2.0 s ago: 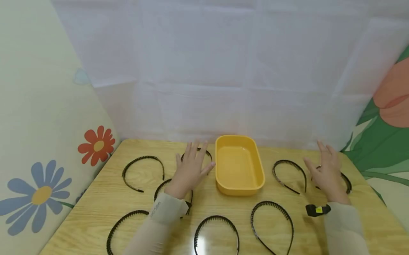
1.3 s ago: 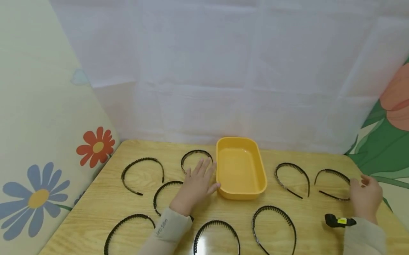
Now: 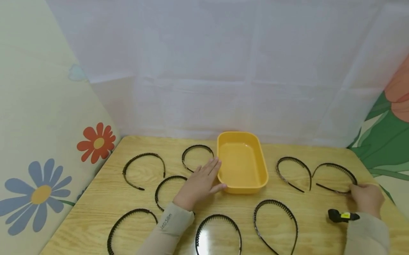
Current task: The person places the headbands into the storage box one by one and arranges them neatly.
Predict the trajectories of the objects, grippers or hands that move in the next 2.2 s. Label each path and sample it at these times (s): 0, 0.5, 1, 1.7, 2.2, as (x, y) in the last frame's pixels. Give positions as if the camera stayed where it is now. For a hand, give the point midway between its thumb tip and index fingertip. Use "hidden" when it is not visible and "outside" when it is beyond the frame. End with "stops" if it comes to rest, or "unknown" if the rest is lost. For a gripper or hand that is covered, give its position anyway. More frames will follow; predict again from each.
black toothed headband: (336, 178) (336, 178) (338, 174) (325, 156) hidden
right hand: (339, 185) (342, 182) (345, 173) (327, 158) unknown

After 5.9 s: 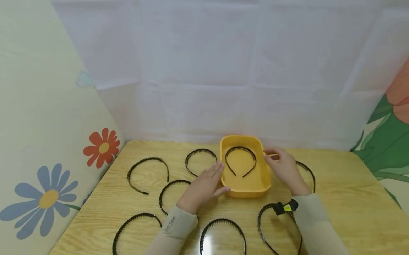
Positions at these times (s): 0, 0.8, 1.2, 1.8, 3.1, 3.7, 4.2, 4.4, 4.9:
black toothed headband: (299, 176) (299, 176) (299, 176) (299, 176) (299, 179) (294, 173) (290, 162) (289, 156) (279, 152)
right hand: (250, 152) (289, 153) (298, 157) (300, 168) (300, 175) (297, 167) (294, 159) (293, 155) (281, 152)

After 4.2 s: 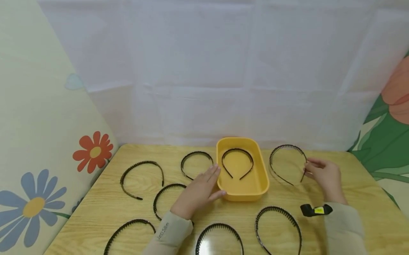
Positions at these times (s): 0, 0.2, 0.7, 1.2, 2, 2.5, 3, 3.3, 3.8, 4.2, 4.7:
black toothed headband: (288, 164) (287, 157) (276, 153) (255, 157) (239, 167) (236, 171) (237, 173) (237, 173) (239, 176) stops
right hand: (291, 160) (291, 156) (279, 154) (259, 157) (242, 163) (236, 166) (235, 170) (235, 168) (244, 165) (258, 170) (265, 190)

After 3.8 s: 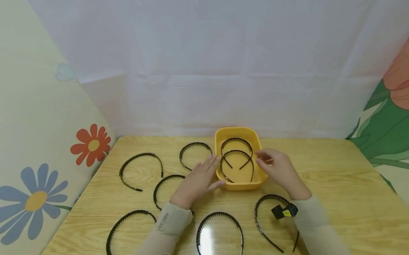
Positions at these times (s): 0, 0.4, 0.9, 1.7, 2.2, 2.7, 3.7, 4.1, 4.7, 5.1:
black toothed headband: (277, 221) (277, 221) (277, 221) (277, 220) (280, 219) (278, 216) (259, 165) (249, 154) (238, 152) (235, 154)
right hand: (242, 156) (255, 161) (263, 180) (270, 203) (273, 202) (272, 195) (262, 153) (253, 146) (240, 144) (236, 145)

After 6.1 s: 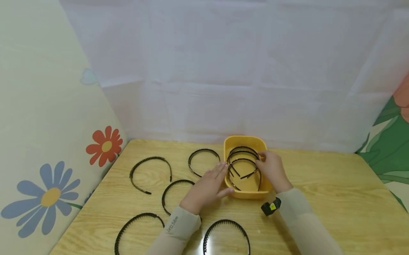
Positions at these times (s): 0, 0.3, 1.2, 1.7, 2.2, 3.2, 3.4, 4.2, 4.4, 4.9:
black toothed headband: (227, 242) (227, 242) (227, 242) (227, 242) (227, 242) (239, 241) (245, 239) (251, 224) (252, 213) (251, 180)
right hand: (243, 156) (243, 158) (231, 197) (227, 225) (226, 232) (232, 223) (235, 219) (245, 201) (248, 192) (255, 168)

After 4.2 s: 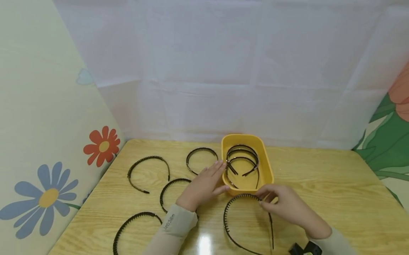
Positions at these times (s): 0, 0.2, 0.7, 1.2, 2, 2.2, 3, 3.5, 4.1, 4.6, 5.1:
black toothed headband: (249, 222) (250, 211) (249, 177) (248, 165) (245, 165) (244, 166) (242, 169) stops
right hand: (242, 198) (246, 189) (252, 166) (253, 156) (247, 156) (245, 158) (242, 159) (247, 157) (247, 156) (246, 158) (246, 159)

